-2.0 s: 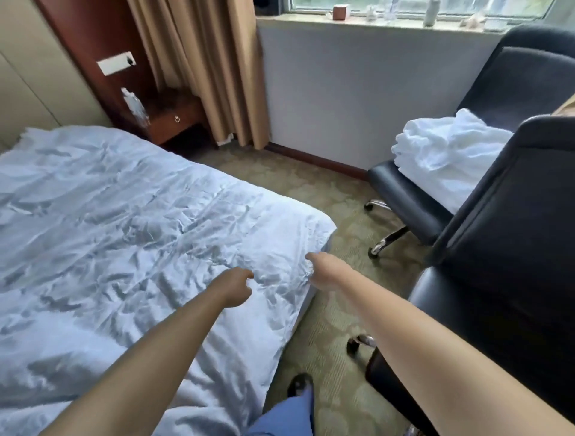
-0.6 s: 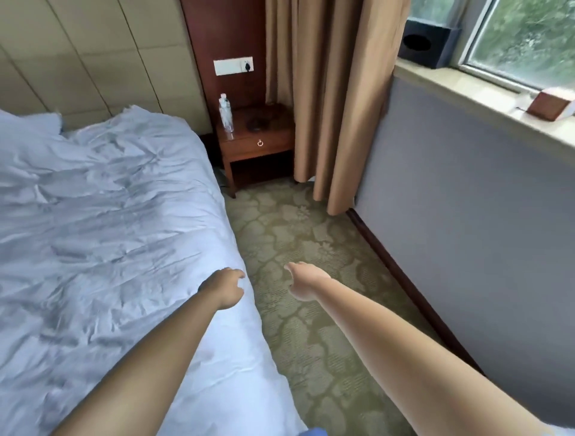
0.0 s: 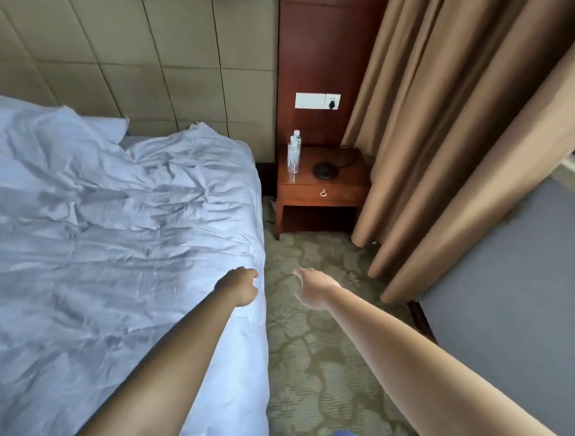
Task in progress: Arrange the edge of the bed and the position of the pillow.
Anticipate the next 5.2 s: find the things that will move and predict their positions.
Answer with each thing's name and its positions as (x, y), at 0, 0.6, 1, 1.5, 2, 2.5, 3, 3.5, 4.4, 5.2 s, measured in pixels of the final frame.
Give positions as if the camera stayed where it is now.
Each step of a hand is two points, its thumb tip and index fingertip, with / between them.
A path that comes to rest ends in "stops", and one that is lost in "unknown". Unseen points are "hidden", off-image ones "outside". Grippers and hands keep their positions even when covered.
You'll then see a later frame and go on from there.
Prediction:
white duvet: (117, 252) (117, 252) (117, 252) (117, 252) (117, 252) (98, 230) (94, 215) (117, 153) (130, 164) (40, 349)
left hand: (254, 285)/(256, 270) (242, 178)/(240, 173) (218, 148)/(215, 146) (186, 125)/(183, 124) (164, 135)/(158, 130) (167, 153)/(156, 147) (172, 149)/(157, 137) (193, 100)/(189, 101) (209, 127)/(200, 116) (202, 118)/(194, 112)
right hand: (306, 289)/(294, 266) (274, 168)/(266, 162) (247, 140)/(239, 137) (208, 118)/(201, 118) (176, 130)/(171, 130) (174, 151)/(162, 144) (183, 142)/(181, 144) (210, 98)/(212, 97) (229, 114)/(225, 112) (218, 110)/(213, 105)

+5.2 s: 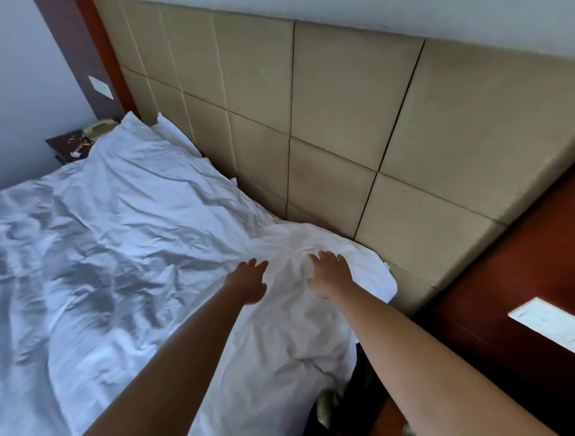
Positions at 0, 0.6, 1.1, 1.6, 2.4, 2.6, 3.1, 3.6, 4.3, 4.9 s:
left hand: (264, 282)/(265, 256) (226, 359)/(224, 323) outside outside unknown
right hand: (308, 276)/(310, 252) (292, 331)/(292, 296) outside/(220, 428) outside unknown

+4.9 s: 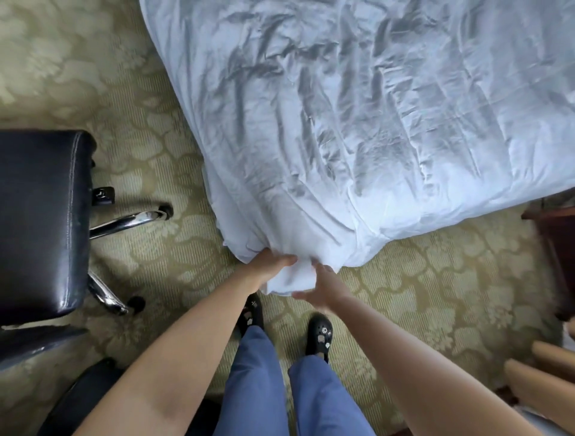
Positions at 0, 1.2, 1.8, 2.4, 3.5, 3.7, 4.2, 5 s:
white duvet: (368, 117) outside outside outside outside outside outside outside
left hand: (301, 254)/(290, 255) (431, 278)/(396, 254) (509, 324)/(465, 247) (497, 231)/(508, 252) outside outside outside outside
right hand: (290, 293)/(314, 254) (459, 272)/(439, 244) (500, 242)/(482, 237) outside/(513, 232) (426, 6)/outside outside outside outside

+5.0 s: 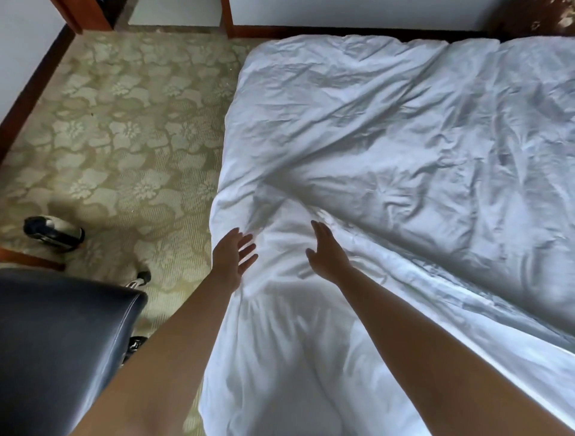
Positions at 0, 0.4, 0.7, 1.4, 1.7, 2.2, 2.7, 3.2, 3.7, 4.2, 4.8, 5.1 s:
white duvet: (404, 207) (404, 207) (404, 207) (385, 210) (378, 202) (365, 208) (378, 242) (382, 290) (403, 312) (491, 308) stops
left hand: (241, 233)/(242, 230) (249, 289)/(249, 275) (252, 296)/(221, 278) (275, 250)/(256, 244) (247, 240)/(239, 247) (235, 271)/(226, 243) (244, 350)/(217, 340) outside/(222, 428) outside/(150, 434) outside/(221, 391) outside/(271, 392) (302, 431)/(311, 384)
right hand: (310, 247)/(315, 219) (303, 282)/(307, 256) (305, 296)/(307, 272) (332, 258)/(354, 238) (332, 237)/(334, 241) (302, 244)/(302, 225) (283, 340)/(288, 311) (287, 412)/(300, 380) (292, 410)/(290, 393) (278, 431)/(276, 399) outside/(315, 398) outside/(369, 401)

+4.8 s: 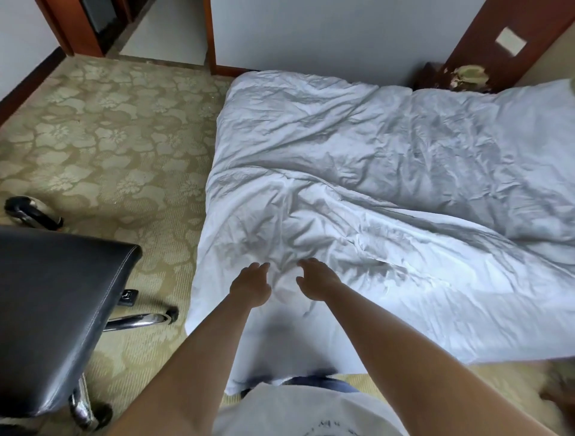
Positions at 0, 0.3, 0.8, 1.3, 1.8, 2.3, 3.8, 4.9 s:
white duvet: (395, 202) (395, 202) (459, 200) (473, 195) (457, 184) (434, 181) (423, 129) (363, 193)
left hand: (262, 282)/(266, 261) (290, 273)/(294, 254) (378, 269)/(372, 252) (412, 272)/(401, 256) (426, 245)/(422, 235) (407, 228)/(401, 222) (395, 146)/(401, 129) (445, 196)/(441, 186)
right hand: (298, 275)/(297, 259) (333, 275)/(332, 259) (418, 271)/(411, 259) (446, 261)/(435, 249) (460, 229)/(455, 220) (435, 231)/(434, 212) (425, 150)/(423, 136) (471, 204)/(468, 193)

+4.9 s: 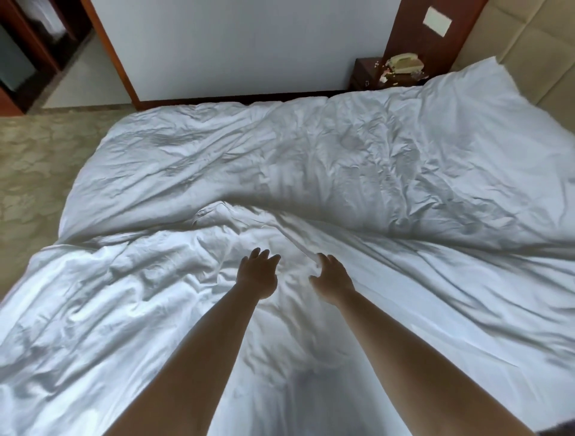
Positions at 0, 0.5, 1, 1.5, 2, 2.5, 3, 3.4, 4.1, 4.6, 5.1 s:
white duvet: (305, 207) (305, 207) (305, 207) (305, 207) (379, 244) (376, 209) (361, 188) stops
left hand: (273, 270)/(277, 251) (379, 333)/(376, 309) (436, 347)/(433, 322) (422, 312)/(444, 280) (432, 293)/(437, 279) (456, 215)/(455, 211) (433, 190)/(433, 166) (447, 212)/(441, 193) (520, 275)/(518, 257) (569, 298)/(559, 281) outside/(574, 294)
right hand: (312, 275)/(318, 253) (429, 323)/(426, 295) (486, 352)/(473, 327) (461, 333)/(469, 293) (479, 332)/(482, 322) (508, 219)/(505, 213) (471, 184)/(464, 166) (472, 208)/(469, 191) (552, 291)/(547, 264) outside outside

